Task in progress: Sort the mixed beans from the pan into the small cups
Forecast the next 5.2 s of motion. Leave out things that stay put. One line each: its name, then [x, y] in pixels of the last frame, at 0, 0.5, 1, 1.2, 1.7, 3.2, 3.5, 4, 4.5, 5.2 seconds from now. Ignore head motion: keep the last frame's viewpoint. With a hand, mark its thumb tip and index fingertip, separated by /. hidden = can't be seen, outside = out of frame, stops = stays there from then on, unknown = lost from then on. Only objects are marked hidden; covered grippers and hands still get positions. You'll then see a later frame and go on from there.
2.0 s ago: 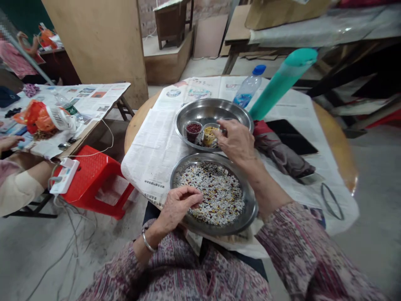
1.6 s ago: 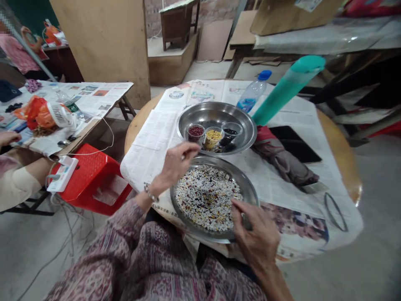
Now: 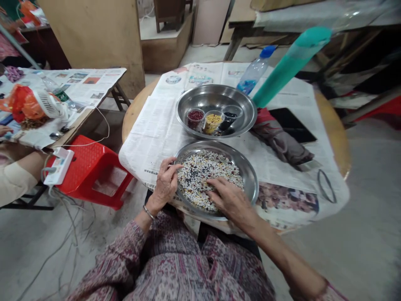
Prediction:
left hand: [174, 171]/[184, 168] [174, 171]/[184, 168] [174, 171]/[184, 169] [174, 171]/[184, 169] [174, 171]/[184, 169] [174, 170]/[184, 169] [174, 170]/[184, 168] [180, 171]/[188, 167] [209, 167]/[215, 162] [197, 199]/[198, 202]
right hand: [208, 190]/[202, 183] [201, 177]/[197, 173] [209, 200]/[200, 203] [212, 181]/[200, 181] [188, 183]/[185, 179] [200, 166]/[201, 159] [188, 189]/[184, 183] [225, 177]/[224, 170] [220, 169]/[216, 165] [215, 199]/[214, 205]

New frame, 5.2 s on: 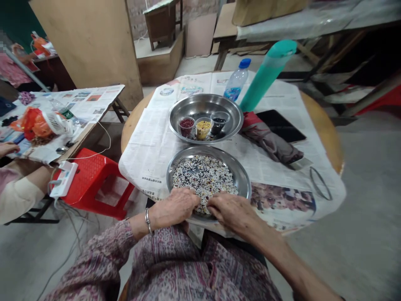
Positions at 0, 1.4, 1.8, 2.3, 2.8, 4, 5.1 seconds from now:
mixed beans and grains: [202, 181] [209, 182] [208, 176] [211, 182] stops
left hand: [193, 204]/[194, 207] [205, 176]/[207, 173] [218, 188]/[221, 192] [200, 177]/[204, 173] [212, 172]/[222, 168] [200, 180]/[202, 182] [198, 179]/[203, 180]
right hand: [211, 203]/[211, 209] [225, 198]/[220, 197] stops

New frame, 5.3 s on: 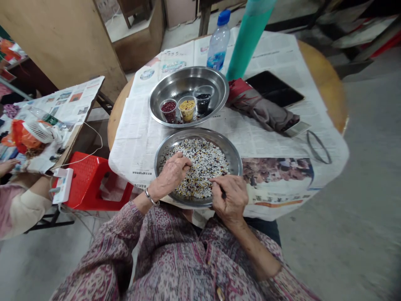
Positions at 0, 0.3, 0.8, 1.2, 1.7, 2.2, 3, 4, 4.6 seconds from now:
pinch of red beans: hidden hidden [188, 163] [186, 167] [186, 165] [183, 122] [167, 96] hidden hidden
left hand: [188, 165]/[191, 167] [187, 166]/[191, 168] [187, 165]/[189, 168] [186, 162]/[190, 164] [184, 163]/[191, 157] [184, 123]/[188, 116] [171, 91]/[172, 90] [174, 170]/[177, 171] [175, 166]/[179, 168]

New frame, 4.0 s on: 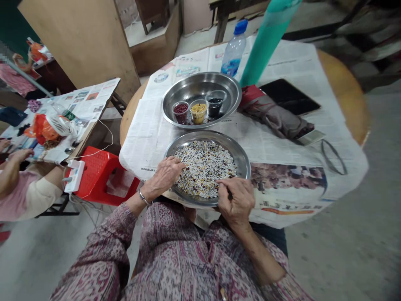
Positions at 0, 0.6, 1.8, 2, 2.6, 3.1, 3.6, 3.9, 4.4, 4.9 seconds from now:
left hand: [182, 169]/[185, 170] [184, 165]/[187, 167] [189, 168]/[192, 168] [189, 163]/[193, 163] [178, 104]/[181, 101] [181, 108]/[185, 107] [197, 161]/[200, 162] [210, 190]/[213, 189] [200, 154]/[206, 150] [209, 169]/[214, 170]

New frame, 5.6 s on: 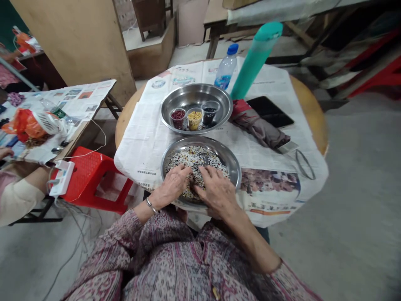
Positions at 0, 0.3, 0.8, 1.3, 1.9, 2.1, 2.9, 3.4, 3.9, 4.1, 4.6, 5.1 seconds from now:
left hand: [185, 178]/[192, 174] [179, 170]/[188, 162] [194, 175]/[196, 162] [182, 183]/[189, 180] [186, 179]/[189, 180] [192, 171]/[193, 164] [188, 190]/[191, 190] [190, 174]/[191, 176] [196, 158]/[202, 153] [194, 165]/[200, 165] [183, 177]/[187, 179] [181, 176]/[186, 175]
right hand: [197, 182]/[197, 168] [195, 163]/[189, 162] [203, 171]/[201, 162] [194, 183]/[187, 179] [198, 183]/[195, 184] [206, 170]/[206, 166] [202, 188]/[198, 187] [204, 174]/[201, 174] [204, 158]/[202, 154] [204, 165]/[198, 164] [194, 186]/[185, 181] [200, 165]/[196, 167]

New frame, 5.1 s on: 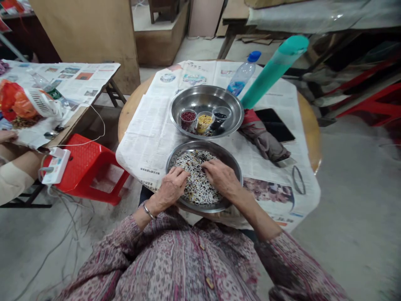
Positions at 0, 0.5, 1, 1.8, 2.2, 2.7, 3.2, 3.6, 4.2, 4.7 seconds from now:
left hand: [186, 178]/[191, 177] [191, 188]/[195, 180] [196, 169]/[195, 158] [204, 197]/[210, 197] [202, 167]/[208, 168] [195, 186]/[196, 187] [183, 175]/[189, 176] [183, 181]/[187, 181] [180, 181]/[185, 180] [177, 178]/[183, 174]
right hand: [205, 169]/[200, 170] [205, 185]/[203, 176] [212, 172]/[207, 167] [222, 170]/[212, 163] [225, 176]/[216, 163] [212, 178]/[208, 171] [190, 175]/[185, 167] [202, 190]/[199, 181] [203, 168]/[204, 160] [184, 188]/[178, 189]

